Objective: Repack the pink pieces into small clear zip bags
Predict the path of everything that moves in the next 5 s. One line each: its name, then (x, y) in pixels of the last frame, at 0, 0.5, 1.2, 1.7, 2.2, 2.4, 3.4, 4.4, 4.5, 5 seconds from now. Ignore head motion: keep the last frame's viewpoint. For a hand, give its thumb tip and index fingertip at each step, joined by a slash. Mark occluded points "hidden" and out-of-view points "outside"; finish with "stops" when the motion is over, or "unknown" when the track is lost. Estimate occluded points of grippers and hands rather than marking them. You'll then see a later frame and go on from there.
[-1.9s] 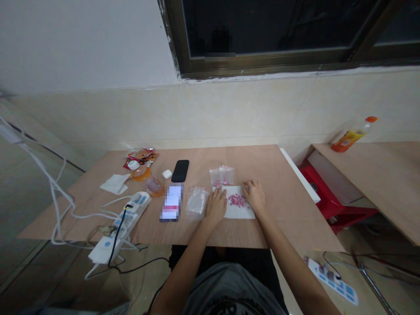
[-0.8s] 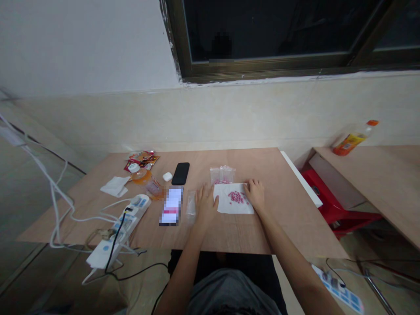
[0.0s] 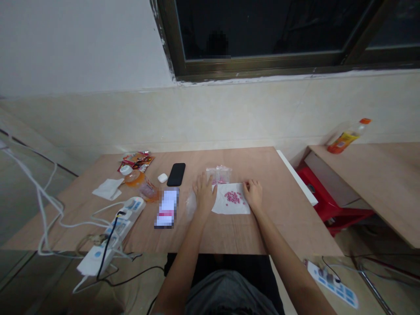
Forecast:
small clear zip bag: (219, 175) (218, 173) (219, 183) (217, 196) (219, 200) stops
left hand: (215, 186)/(212, 176) (221, 181)/(222, 181) (210, 182)/(211, 185) (219, 201)/(211, 192) (222, 204)/(222, 204) (221, 204)/(223, 205) (220, 204)/(221, 206) (216, 208)/(217, 194) (217, 207)/(216, 193) (222, 208)/(215, 190)
right hand: (245, 183)/(244, 186) (246, 183)/(245, 186) (230, 192)/(226, 195) (225, 202)/(225, 206) (224, 206)/(224, 210) (224, 207)/(223, 210) (229, 201)/(226, 202) (231, 198)/(229, 203) stops

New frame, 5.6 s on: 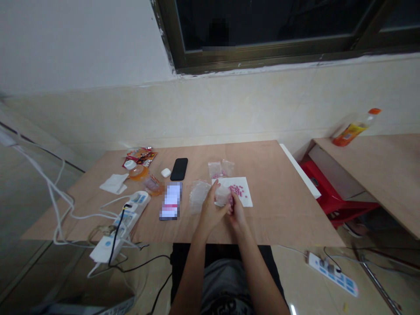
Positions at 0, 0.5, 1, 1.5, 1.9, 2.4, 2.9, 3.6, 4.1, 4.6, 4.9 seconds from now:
small clear zip bag: (222, 195) (222, 195) (200, 183) (200, 190) (201, 190) (203, 188) hidden hidden hidden hidden hidden
small clear zip bag: (215, 170) (215, 170) (215, 170) (215, 170) (215, 170) (215, 170) (215, 170) (215, 170) (215, 170) (211, 171) (207, 171)
left hand: (226, 205)/(218, 182) (223, 202)/(220, 185) (201, 188)/(185, 180) (201, 196)/(187, 187) (204, 196)/(192, 187) (209, 189)/(201, 182) (205, 187)/(197, 182) (208, 184)/(196, 173) (222, 185)/(219, 179) (218, 179)/(218, 176) (209, 172)/(206, 168)
right hand: (231, 192)/(232, 200) (230, 191)/(231, 199) (241, 179)/(241, 189) (237, 182)/(240, 188) (236, 184)/(239, 187) (236, 184)/(239, 188) (236, 184)/(239, 188) (237, 184)/(238, 187) (237, 183)/(239, 186) stops

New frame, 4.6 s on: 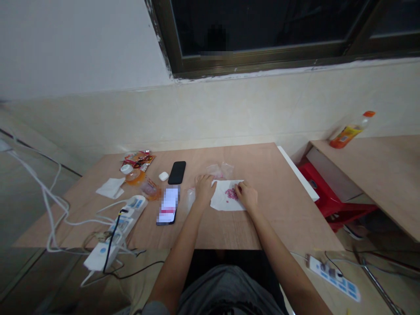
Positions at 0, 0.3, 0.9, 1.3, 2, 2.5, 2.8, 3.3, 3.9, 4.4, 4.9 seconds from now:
small clear zip bag: (209, 174) (204, 174) (210, 185) (219, 195) (220, 198) (220, 197) (220, 198) (223, 199) (221, 198) (221, 196) (220, 194)
left hand: (215, 182)/(216, 179) (206, 175)/(203, 171) (207, 191)/(198, 183) (221, 200)/(221, 199) (221, 202)/(222, 208) (221, 204)/(222, 210) (225, 206)/(229, 205) (216, 200)/(214, 196) (208, 195)/(216, 195) (216, 199)/(215, 194) (213, 198)/(213, 194)
right hand: (236, 186)/(238, 189) (237, 184)/(239, 189) (226, 195)/(225, 199) (224, 200)/(224, 203) (227, 200)/(226, 205) (230, 201)/(226, 202) (222, 200)/(219, 207) (235, 194)/(230, 198) (233, 194)/(229, 200) (229, 195)/(231, 204) (231, 196)/(233, 205)

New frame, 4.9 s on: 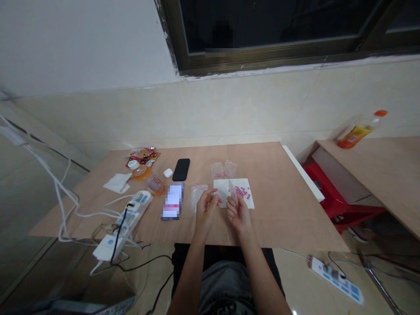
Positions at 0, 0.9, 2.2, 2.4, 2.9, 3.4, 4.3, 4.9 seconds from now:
small clear zip bag: (224, 191) (223, 197) (199, 186) (198, 191) (198, 198) stops
left hand: (217, 194)/(217, 191) (214, 200)/(216, 198) (194, 192)/(190, 192) (195, 196)/(188, 198) unknown
right hand: (235, 193)/(236, 203) (231, 196)/(232, 205) (254, 200)/(258, 207) (254, 200)/(258, 206) (239, 188)/(243, 194) (237, 188)/(239, 189) stops

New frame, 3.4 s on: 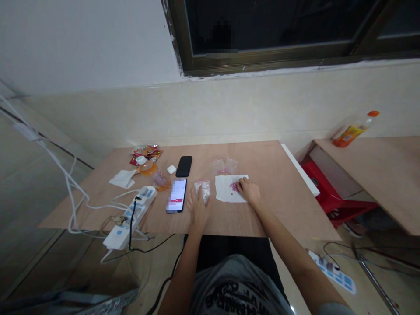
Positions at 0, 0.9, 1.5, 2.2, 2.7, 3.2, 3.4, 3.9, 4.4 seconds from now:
small clear zip bag: (220, 166) (220, 166) (219, 167) (226, 183) (220, 188) (222, 191) stops
left hand: (209, 197)/(201, 187) (218, 184)/(216, 177) (224, 178)/(223, 174) (220, 180)/(217, 176) (206, 183)/(204, 178) (211, 187)/(207, 183) (216, 190)/(212, 186) (228, 198)/(229, 197) (224, 195)/(226, 196)
right hand: (238, 183)/(240, 184) (238, 180)/(241, 182) (238, 182)/(240, 184) (236, 188)/(234, 193) (229, 197)/(229, 202) (230, 197)/(230, 200) (232, 197)/(232, 201) (229, 200)/(229, 201) (228, 196)/(228, 201)

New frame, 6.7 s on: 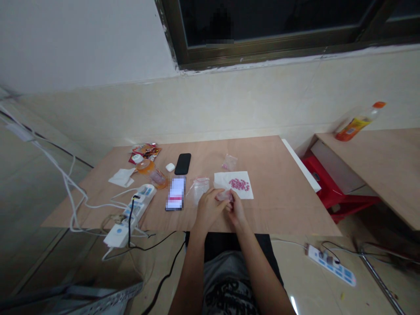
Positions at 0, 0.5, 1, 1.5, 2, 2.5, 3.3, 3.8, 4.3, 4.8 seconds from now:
small clear zip bag: (224, 196) (224, 195) (223, 195) (221, 187) (199, 185) (199, 188) (203, 184) stops
left hand: (226, 200)/(226, 191) (226, 199)/(226, 191) (223, 194)/(222, 190) (213, 189)/(214, 184) (202, 194)/(197, 190) (202, 197)/(195, 191) (212, 190)/(199, 177) (214, 185)/(203, 174) (232, 174)/(229, 168) (229, 171)/(228, 169)
right hand: (229, 190)/(231, 197) (231, 189)/(232, 197) (230, 190)/(231, 197) (236, 187)/(236, 197) (237, 170)/(237, 178) (236, 174)/(237, 178) (235, 175)/(237, 179) (235, 175)/(236, 178) (237, 172)/(238, 177) (240, 170)/(241, 178)

